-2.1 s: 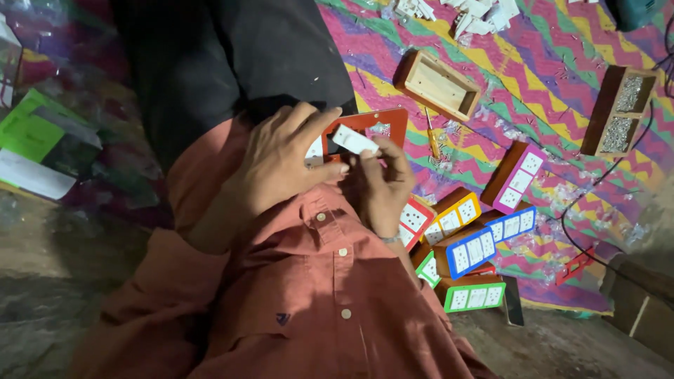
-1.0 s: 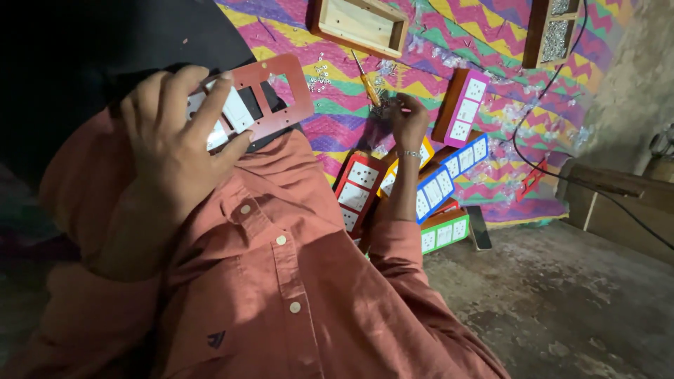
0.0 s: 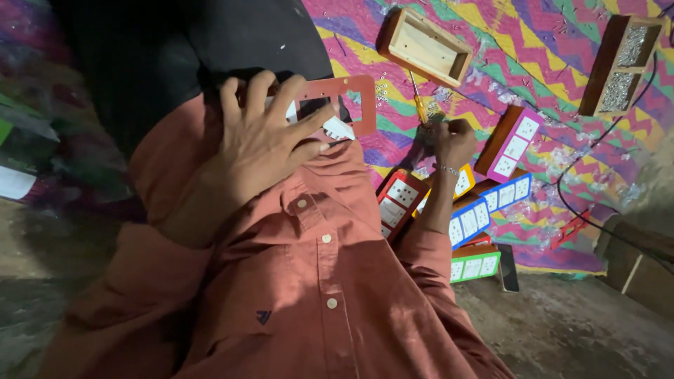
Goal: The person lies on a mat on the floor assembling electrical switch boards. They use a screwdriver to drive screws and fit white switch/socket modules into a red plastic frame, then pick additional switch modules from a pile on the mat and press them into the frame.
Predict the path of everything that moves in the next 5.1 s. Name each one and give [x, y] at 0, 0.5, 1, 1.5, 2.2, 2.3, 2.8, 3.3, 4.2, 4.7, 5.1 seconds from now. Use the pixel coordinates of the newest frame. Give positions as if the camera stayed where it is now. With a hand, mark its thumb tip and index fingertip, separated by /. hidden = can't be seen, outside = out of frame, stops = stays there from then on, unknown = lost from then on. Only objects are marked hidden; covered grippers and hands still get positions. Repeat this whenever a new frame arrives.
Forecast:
red switch board frame: [319, 111] [321, 110] [321, 117] [365, 98] [360, 112] [363, 115] [362, 111] [363, 106] [360, 114] [345, 76] [314, 47]
white switch module: [337, 128] [342, 128] [338, 130] [351, 111] [346, 119] [347, 120] [345, 118] [346, 118] [346, 119] [320, 92] [312, 67]
left hand: [322, 143]/[331, 107] [317, 132]/[320, 122] [316, 156]/[314, 77] [329, 123]/[342, 70] [325, 121]/[344, 111] [326, 121]/[345, 113] [345, 144]/[345, 96] [344, 137]/[341, 98] [345, 152]/[349, 101] [331, 135]/[304, 77] [288, 83]/[319, 64]
right hand: [443, 119]/[449, 121] [409, 125]/[411, 123] [342, 153]/[346, 143] [345, 136]/[353, 131] [356, 148]/[360, 140] [354, 147]/[358, 138] [381, 133]/[383, 132] [361, 121]/[361, 113] [412, 99]/[416, 93] [373, 106]/[378, 103] [370, 88]/[376, 95]

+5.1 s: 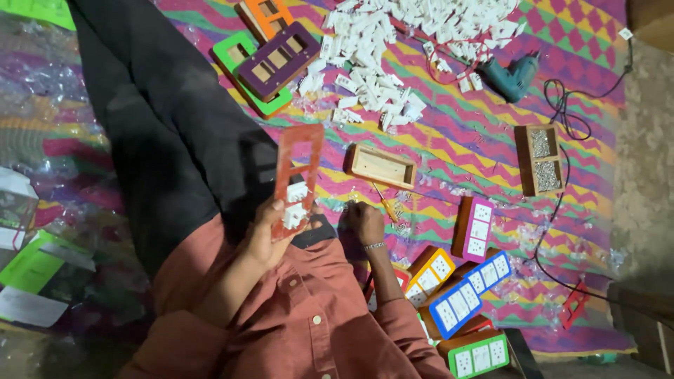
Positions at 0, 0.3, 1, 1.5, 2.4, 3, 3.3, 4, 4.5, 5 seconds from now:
left hand: [280, 204]/[302, 189] [269, 195]/[300, 187] [275, 195]/[304, 192] [279, 195]/[306, 193] [280, 193]/[311, 192] [275, 192]/[304, 190] stops
right hand: [347, 201]/[353, 206] [354, 200]/[358, 201] [322, 194]/[316, 199] [322, 193]/[318, 195] [318, 195]/[324, 197] [327, 207]/[334, 186] [327, 212]/[324, 197] [337, 216]/[322, 206] [346, 218]/[330, 187] [338, 221]/[325, 178]

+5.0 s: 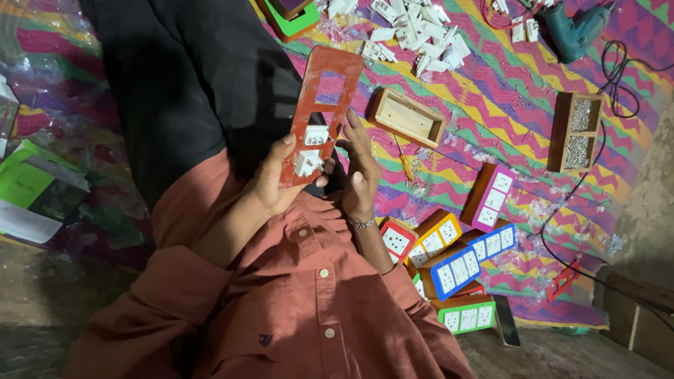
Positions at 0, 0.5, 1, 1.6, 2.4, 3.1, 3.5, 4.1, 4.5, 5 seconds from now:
red switch board frame: [320, 117] [322, 118] [334, 125] [318, 129] [303, 126] [305, 126] [325, 124] stops
white switch module: [316, 135] [317, 137] [325, 144] [315, 142] [302, 139] [305, 138] [321, 137] stops
left hand: [287, 135]/[323, 136] [286, 135]/[323, 137] [303, 151]/[326, 137] [293, 147]/[317, 136] [281, 146]/[304, 136] [283, 145]/[308, 133] [300, 140]/[325, 132] [303, 145]/[326, 129] [304, 143]/[327, 134] [302, 141]/[329, 138]
right hand: [358, 173]/[347, 123] [365, 176]/[339, 150] [343, 152]/[347, 150] [335, 151]/[339, 147] [325, 149]/[331, 145] [330, 143]/[332, 151] [335, 143]/[339, 143] [338, 149]/[338, 147] [339, 145]/[338, 149] [348, 141]/[344, 145]

